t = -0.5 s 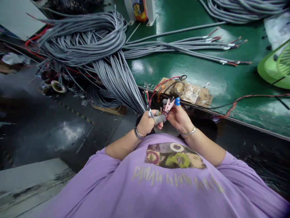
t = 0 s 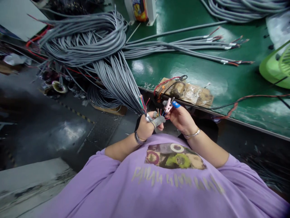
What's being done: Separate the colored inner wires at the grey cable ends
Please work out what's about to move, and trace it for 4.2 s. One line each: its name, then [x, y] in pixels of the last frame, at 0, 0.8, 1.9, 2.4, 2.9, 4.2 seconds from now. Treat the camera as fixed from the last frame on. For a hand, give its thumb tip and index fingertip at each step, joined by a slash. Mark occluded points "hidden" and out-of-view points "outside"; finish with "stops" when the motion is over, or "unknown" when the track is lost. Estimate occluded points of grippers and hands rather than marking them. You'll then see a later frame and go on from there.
right hand: [173, 100]/[168, 106] [176, 95]/[167, 104] [176, 96]/[166, 103] [180, 97]/[167, 103] [175, 100]/[170, 107] [180, 99]/[171, 108]

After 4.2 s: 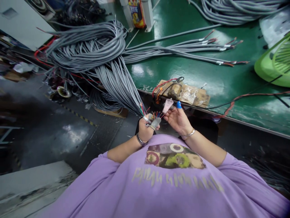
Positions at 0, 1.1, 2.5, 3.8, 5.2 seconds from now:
bundle of grey cables with colored wire ends: [123, 89] [121, 105] [119, 94] [122, 93] [122, 86]
left hand: [161, 119]/[158, 122] [161, 134]/[163, 133] [164, 135]/[161, 134] [161, 128]/[156, 131] [166, 119]/[161, 123]
right hand: [177, 100]/[170, 109] [171, 136]/[170, 134] [156, 127]/[162, 125] [157, 126]/[158, 123] [171, 99]/[168, 108]

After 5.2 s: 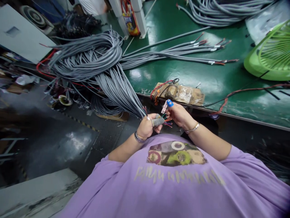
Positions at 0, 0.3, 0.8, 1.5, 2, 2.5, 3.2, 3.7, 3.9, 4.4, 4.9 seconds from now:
right hand: [168, 100]/[166, 108] [169, 101]/[164, 105] [173, 98]/[166, 107] [171, 97]/[162, 106] [171, 96]/[163, 105] [169, 101]/[166, 107] [171, 96]/[163, 106] [169, 100]/[164, 107] [171, 99]/[165, 108] [169, 97]/[163, 103] [176, 99]/[164, 106]

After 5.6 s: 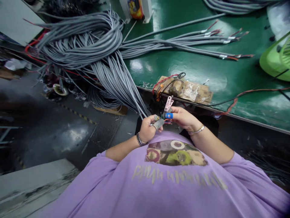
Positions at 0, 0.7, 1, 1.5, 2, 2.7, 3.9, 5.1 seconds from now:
left hand: [166, 121]/[161, 125] [164, 121]/[159, 124] [169, 127]/[162, 129] [163, 117]/[161, 122] [160, 116]/[159, 121] [161, 116]/[160, 122] [159, 117]/[158, 121] [165, 120]/[160, 126]
right hand: [166, 117]/[167, 116] [166, 114]/[166, 116] [161, 119]/[163, 119] [164, 117]/[165, 117] [163, 110]/[165, 114] [162, 114]/[164, 116] [176, 103]/[169, 109] [179, 92]/[165, 102]

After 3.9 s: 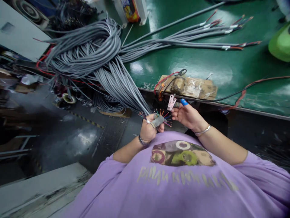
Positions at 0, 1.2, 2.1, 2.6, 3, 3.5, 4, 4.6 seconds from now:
left hand: [163, 116]/[162, 121] [169, 119]/[165, 125] [167, 117]/[164, 123] [168, 113]/[166, 120] [169, 115]/[166, 121] [165, 113]/[164, 118] [169, 114]/[167, 120] [161, 111]/[161, 115]
right hand: [178, 101]/[173, 107] [181, 89]/[167, 101] [181, 90]/[168, 102] [177, 93]/[167, 103] [180, 90]/[168, 103] [174, 95]/[168, 103] [176, 90]/[168, 100] [175, 95]/[169, 101]

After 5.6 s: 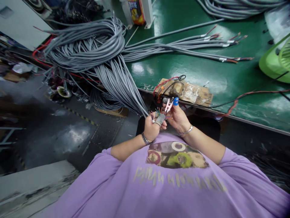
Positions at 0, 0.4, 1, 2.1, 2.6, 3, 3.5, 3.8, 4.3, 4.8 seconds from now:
left hand: [164, 114]/[163, 120] [161, 118]/[160, 122] [171, 128]/[167, 129] [162, 118]/[163, 126] [162, 117]/[162, 125] [164, 118]/[164, 126] [165, 118]/[163, 125] [166, 116]/[164, 123] [167, 117]/[165, 123] [165, 120]/[163, 126]
right hand: [176, 96]/[166, 103] [180, 99]/[167, 107] [162, 120]/[164, 120] [163, 117]/[163, 117] [164, 115]/[165, 115] [162, 113]/[166, 116] [173, 102]/[166, 109] [175, 99]/[166, 109] [178, 93]/[167, 103] [179, 94]/[166, 105]

